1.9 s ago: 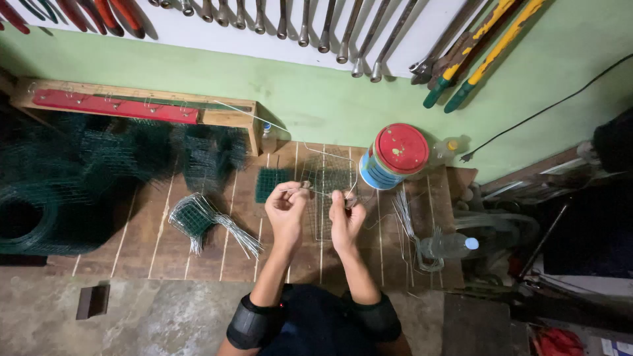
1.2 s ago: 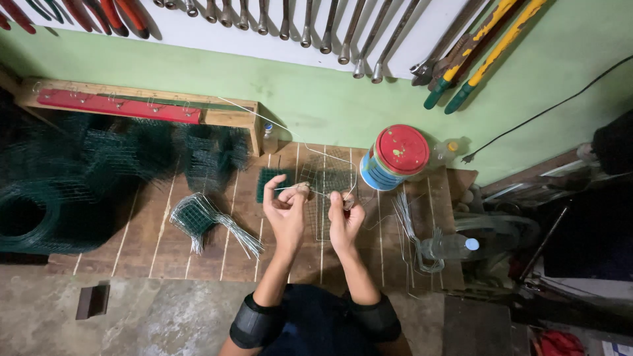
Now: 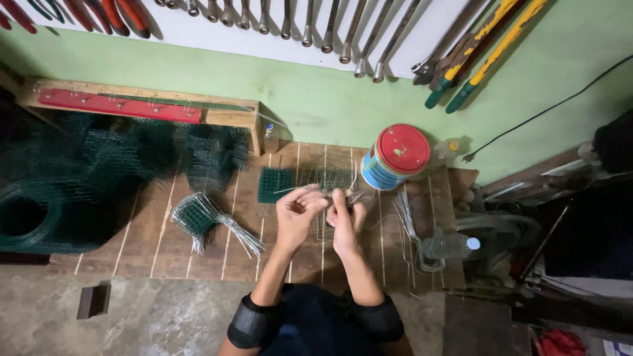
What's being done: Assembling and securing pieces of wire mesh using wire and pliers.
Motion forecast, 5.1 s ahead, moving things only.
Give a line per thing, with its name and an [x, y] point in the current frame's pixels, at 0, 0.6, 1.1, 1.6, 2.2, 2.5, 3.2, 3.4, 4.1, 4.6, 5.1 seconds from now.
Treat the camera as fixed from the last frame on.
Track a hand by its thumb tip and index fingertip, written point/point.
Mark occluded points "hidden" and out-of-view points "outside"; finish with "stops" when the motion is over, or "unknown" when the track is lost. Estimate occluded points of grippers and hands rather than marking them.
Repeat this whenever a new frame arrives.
bent wire frame with green mesh: [324, 171] [320, 173] [310, 176] [308, 172] [298, 175] [293, 177] [290, 177] [288, 177] [289, 177] [285, 179] [291, 177]
red-handled pliers: [352, 200] [345, 202] [336, 206] [335, 205] [320, 207] [315, 211] [315, 209] [313, 210] [314, 210] [313, 211] [318, 208]
left hand: [324, 202]/[318, 188] [313, 200]/[312, 196] [308, 197]/[305, 192] [306, 196]/[298, 180] [288, 193]/[281, 173] [287, 197]/[279, 177] [282, 197]/[278, 180] [285, 199]/[282, 184] [283, 198]/[279, 188] [283, 198]/[277, 201] [286, 203]/[279, 189]
right hand: [337, 192]/[338, 205] [329, 194]/[332, 208] [322, 196]/[326, 212] [321, 193]/[326, 213] [307, 197]/[309, 213] [301, 200]/[305, 217] [300, 199]/[305, 216] [298, 201]/[303, 219] [299, 199]/[307, 218] stops

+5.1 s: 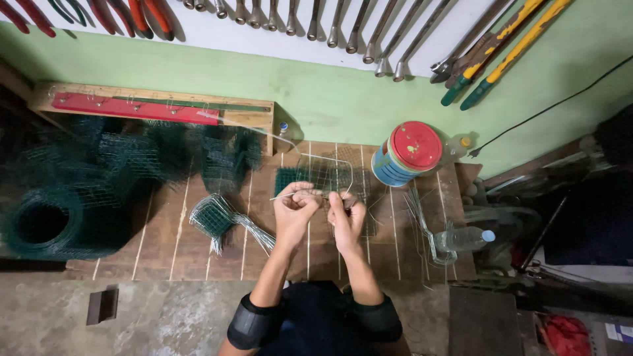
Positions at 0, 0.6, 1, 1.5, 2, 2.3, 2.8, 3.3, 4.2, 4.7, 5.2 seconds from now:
bent wire frame with green mesh: [322, 174] [321, 173] [317, 174] [319, 172] [321, 174] [322, 174] [322, 172] [326, 174] [326, 178] [324, 181] [316, 197]
left hand: [318, 199]/[311, 186] [318, 197]/[311, 182] [322, 205]/[322, 176] [320, 203]/[313, 174] [319, 197]/[287, 168] [319, 197]/[287, 166] [317, 193]/[308, 172] [319, 194]/[312, 175] [322, 197]/[315, 181] [316, 200]/[314, 181] [303, 201]/[310, 184]
right hand: [333, 195]/[338, 211] [331, 195]/[334, 207] [329, 194]/[332, 206] [332, 194]/[333, 209] [331, 196]/[339, 214] [332, 194]/[336, 210] [333, 194]/[334, 206] [330, 202]/[331, 195] [334, 197]/[337, 197] [358, 186]/[347, 184] [344, 192]/[336, 184]

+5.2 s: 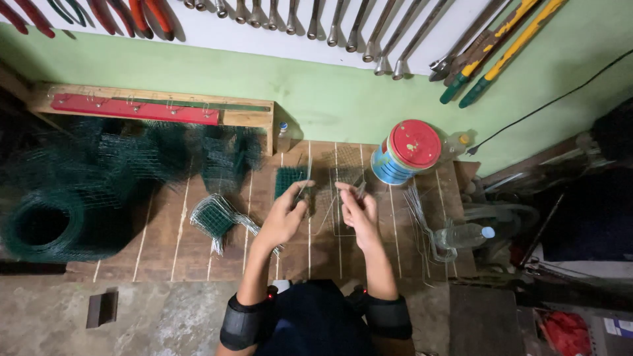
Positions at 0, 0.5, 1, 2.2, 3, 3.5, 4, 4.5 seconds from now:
bent wire frame with green mesh: [316, 198] [312, 191] [319, 177] [340, 173] [347, 170] [345, 169] [347, 170] [352, 168]
red-handled pliers: [357, 195] [339, 205] [352, 199] [372, 201] [378, 196] [376, 196] [379, 196] [384, 194]
left hand: [304, 202]/[310, 185] [298, 191]/[300, 174] [312, 200]/[313, 182] [327, 192]/[328, 181] [344, 194]/[339, 172] [342, 188]/[334, 174] [340, 189]/[334, 176] [339, 186]/[340, 173]
right hand: [344, 193]/[337, 185] [323, 201]/[326, 209] [341, 188]/[335, 195] [361, 188]/[354, 195] [367, 184]/[362, 192] [364, 184]/[359, 194] [366, 184]/[360, 190] [371, 183]/[365, 190]

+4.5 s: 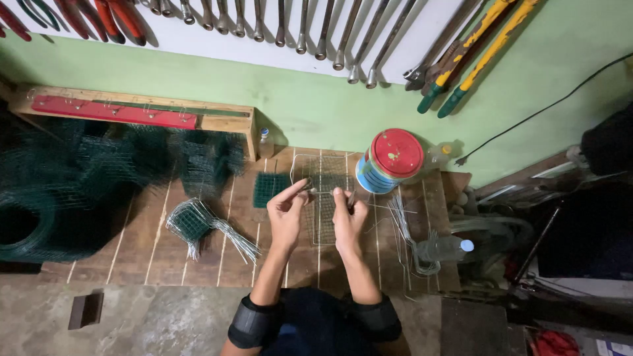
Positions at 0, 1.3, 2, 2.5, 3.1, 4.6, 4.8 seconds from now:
bent wire frame with green mesh: [318, 175] [313, 177] [307, 175] [304, 177] stops
red-handled pliers: [351, 203] [344, 204] [340, 207] [336, 209] stops
left hand: [304, 193]/[306, 180] [309, 197]/[307, 175] stops
right hand: [338, 191]/[332, 198] [333, 191]/[332, 207] [329, 193]/[334, 210] [326, 195]/[329, 210] [326, 195]/[332, 212] [324, 196]/[322, 207] [324, 198]/[322, 207]

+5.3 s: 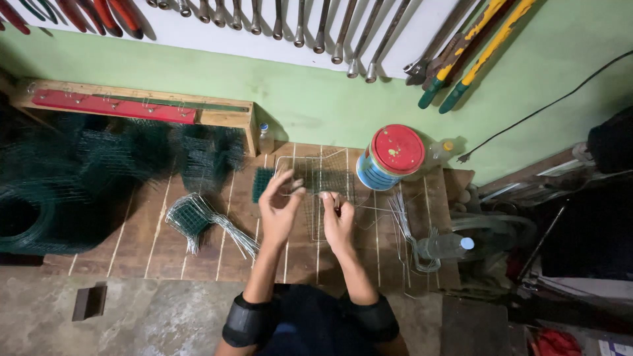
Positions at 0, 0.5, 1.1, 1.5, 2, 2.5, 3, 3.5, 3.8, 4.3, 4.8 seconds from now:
bent wire frame with green mesh: [302, 177] [301, 188] [292, 194] [280, 186] [218, 204] [163, 208] [178, 208] [183, 206] [182, 205] hidden hidden
red-handled pliers: [337, 208] [340, 201] [311, 210] [265, 205] [129, 226] [113, 218] [127, 210] [129, 204] [135, 195] [230, 214] [308, 232]
left hand: [299, 191]/[294, 172] [291, 179]/[280, 167] [283, 177]/[273, 183] [257, 178]/[257, 174] [198, 197]/[197, 189] [135, 235]/[143, 217] [178, 233]/[167, 221] [189, 228]/[158, 220] [190, 227]/[174, 217] [195, 245]/[168, 233] [257, 256]/[235, 240]
right hand: [327, 195]/[322, 203] [322, 197]/[324, 205] [301, 205]/[308, 200] [312, 191]/[327, 181] [242, 215]/[231, 212] [206, 219]/[204, 218] [206, 214]/[209, 211] [204, 217]/[210, 208] [200, 210]/[215, 208] [274, 233]/[274, 220] [316, 236]/[317, 231]

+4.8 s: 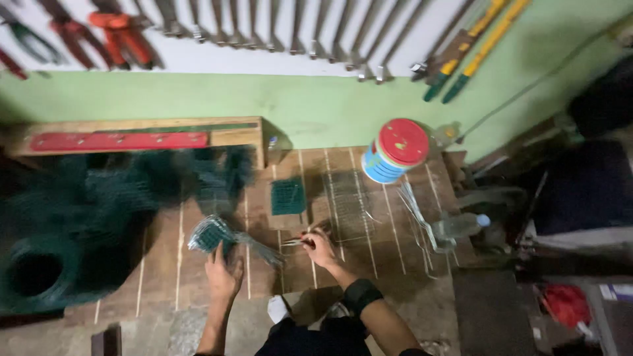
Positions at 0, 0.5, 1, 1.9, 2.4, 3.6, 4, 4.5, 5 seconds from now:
red-handled pliers: [303, 241] [321, 296] stops
bare bent wire frame: hidden [419, 291] [419, 291] [430, 302] [445, 315] [456, 316] [482, 323] [504, 318] [401, 278]
left hand: [241, 260]/[220, 241] [297, 280]/[286, 259] [362, 290]/[355, 268] [381, 291]/[376, 273] [394, 289]/[388, 283] [386, 269]/[386, 269] [395, 271]/[392, 267] [390, 276]/[392, 256] [331, 247]/[331, 217]
right hand: [303, 244]/[304, 238] [347, 266]/[350, 254] [388, 285]/[390, 279] [395, 282]/[399, 279] [407, 286]/[409, 280] [415, 297]/[414, 283] [416, 299]/[410, 287] [418, 280]/[418, 262] [363, 246]/[361, 232]

